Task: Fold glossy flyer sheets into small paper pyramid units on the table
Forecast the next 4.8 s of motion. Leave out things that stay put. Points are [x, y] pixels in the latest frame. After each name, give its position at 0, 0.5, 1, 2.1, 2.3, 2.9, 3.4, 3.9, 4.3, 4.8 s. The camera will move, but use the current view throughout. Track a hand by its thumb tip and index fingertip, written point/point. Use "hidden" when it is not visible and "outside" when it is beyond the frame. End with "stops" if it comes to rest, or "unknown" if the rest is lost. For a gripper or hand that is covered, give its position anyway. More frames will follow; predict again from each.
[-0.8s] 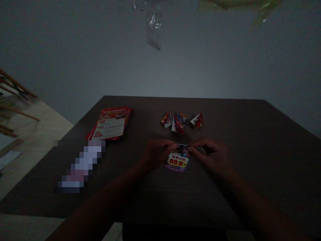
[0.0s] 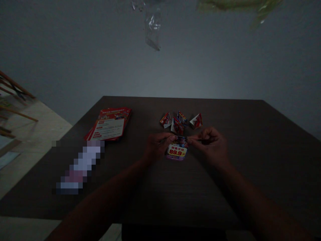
blue and purple glossy flyer: [178, 148] [176, 148] [179, 153] [177, 162] [177, 161] [170, 144] [176, 145] [177, 144] [183, 142] [185, 147]
left hand: [174, 137]/[176, 139] [173, 136]/[174, 138] [175, 136]/[175, 139] [181, 145]/[180, 147] [179, 142]/[178, 145] [167, 129]/[166, 132] [167, 132]/[167, 135] [168, 134]/[168, 135] [167, 139]/[171, 134] [170, 143]/[173, 140]
right hand: [189, 140]/[204, 139] [188, 140]/[188, 135] [189, 140]/[187, 141] [180, 149]/[185, 144] [180, 148]/[186, 141] [184, 146]/[193, 142] [190, 139]/[198, 141] [190, 139]/[192, 137] [195, 137]/[197, 134] [194, 137]/[195, 134]

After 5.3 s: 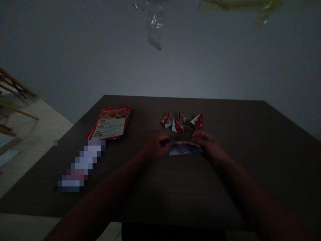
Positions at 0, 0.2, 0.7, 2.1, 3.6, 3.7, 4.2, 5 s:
blue and purple glossy flyer: [185, 148] [185, 149] [183, 148] [180, 143] stops
left hand: [171, 144]/[173, 144] [173, 146]/[171, 147] [174, 148]/[168, 149] [169, 149]/[167, 150] [169, 150]/[165, 151] [169, 150]/[166, 151] [172, 150]/[166, 150] [172, 150]/[166, 150]
right hand: [191, 139]/[193, 137] [192, 138]/[193, 139] [197, 141]/[197, 139] [183, 158]/[178, 156] [185, 151]/[188, 156] [184, 151]/[189, 156] [184, 150]/[187, 155] [185, 149]/[186, 154]

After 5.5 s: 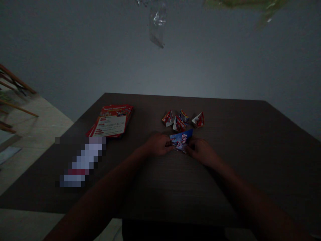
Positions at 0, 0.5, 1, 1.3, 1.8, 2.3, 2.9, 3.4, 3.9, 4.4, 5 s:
right hand: [186, 147]/[189, 152] [187, 147]/[189, 152] [187, 147]/[189, 152] [187, 147]/[189, 152] [186, 147]/[189, 152] [186, 147]/[189, 152] [187, 147]/[190, 152] [186, 145]/[189, 143] [177, 155]/[177, 154] [182, 158]/[182, 156] [197, 161]/[197, 166]

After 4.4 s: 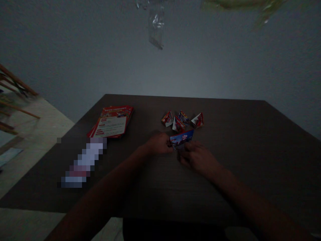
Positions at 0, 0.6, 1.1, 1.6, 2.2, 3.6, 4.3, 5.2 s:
blue and purple glossy flyer: [181, 140] [183, 143] [182, 140] [180, 134] [184, 140] [180, 126] [181, 128] [185, 128]
left hand: [172, 150]/[167, 151] [172, 150]/[167, 151] [172, 148]/[168, 148] [176, 143]/[174, 145] [180, 147]/[178, 151] [177, 133]/[176, 133] [179, 134]/[177, 134] [179, 135]/[179, 143]
right hand: [182, 157]/[181, 156] [196, 161]/[196, 165] [190, 146]/[190, 143] [186, 144]/[191, 137] [188, 144]/[186, 144] [182, 142]/[183, 143] stops

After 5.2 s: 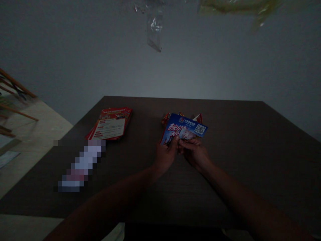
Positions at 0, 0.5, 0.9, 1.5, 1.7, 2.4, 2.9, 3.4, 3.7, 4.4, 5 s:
blue and purple glossy flyer: [183, 130] [184, 130] [181, 129] [176, 125] [178, 127] [178, 128] [179, 127] [184, 130] [184, 147] [191, 150] [191, 141]
left hand: [178, 137]/[178, 144] [179, 136]/[179, 141] [179, 136]/[179, 139] [173, 133]/[171, 140] [176, 135]/[174, 140] [176, 134]/[174, 142] [179, 137]/[177, 142] [172, 135]/[173, 133] [176, 145]/[179, 137] [173, 146]/[180, 143] [175, 148]/[180, 146]
right hand: [180, 142]/[181, 146] [181, 141]/[183, 145] [185, 138]/[187, 140] [191, 134]/[192, 135] [188, 136]/[190, 138] [195, 131]/[191, 135] [192, 133]/[191, 136] [192, 137]/[200, 120] [190, 148]/[190, 137] [191, 153]/[192, 143] [191, 154]/[191, 144]

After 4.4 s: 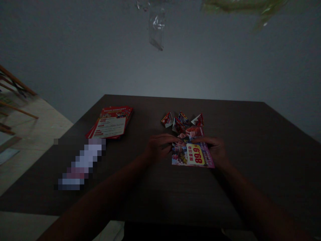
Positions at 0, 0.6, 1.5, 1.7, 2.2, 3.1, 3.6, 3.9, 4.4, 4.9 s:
blue and purple glossy flyer: [192, 149] [192, 141] [190, 132] [190, 131] [190, 131] [188, 131] [187, 130] [188, 130] [188, 129] [192, 126]
left hand: [174, 145]/[181, 143] [176, 148]/[181, 145] [177, 140]/[176, 143] [178, 140]/[176, 142] [178, 138]/[176, 142] [178, 138]/[173, 140] [179, 143]/[170, 137] [178, 141]/[168, 137] [179, 142]/[167, 138] [183, 140]/[170, 142]
right hand: [192, 153]/[193, 143] [192, 154]/[193, 144] [191, 140]/[191, 139] [191, 140]/[191, 139] [191, 139]/[191, 138] [191, 138]/[198, 139] [193, 136]/[202, 133] [193, 136]/[203, 134] [194, 135]/[204, 131] [185, 140]/[186, 145]

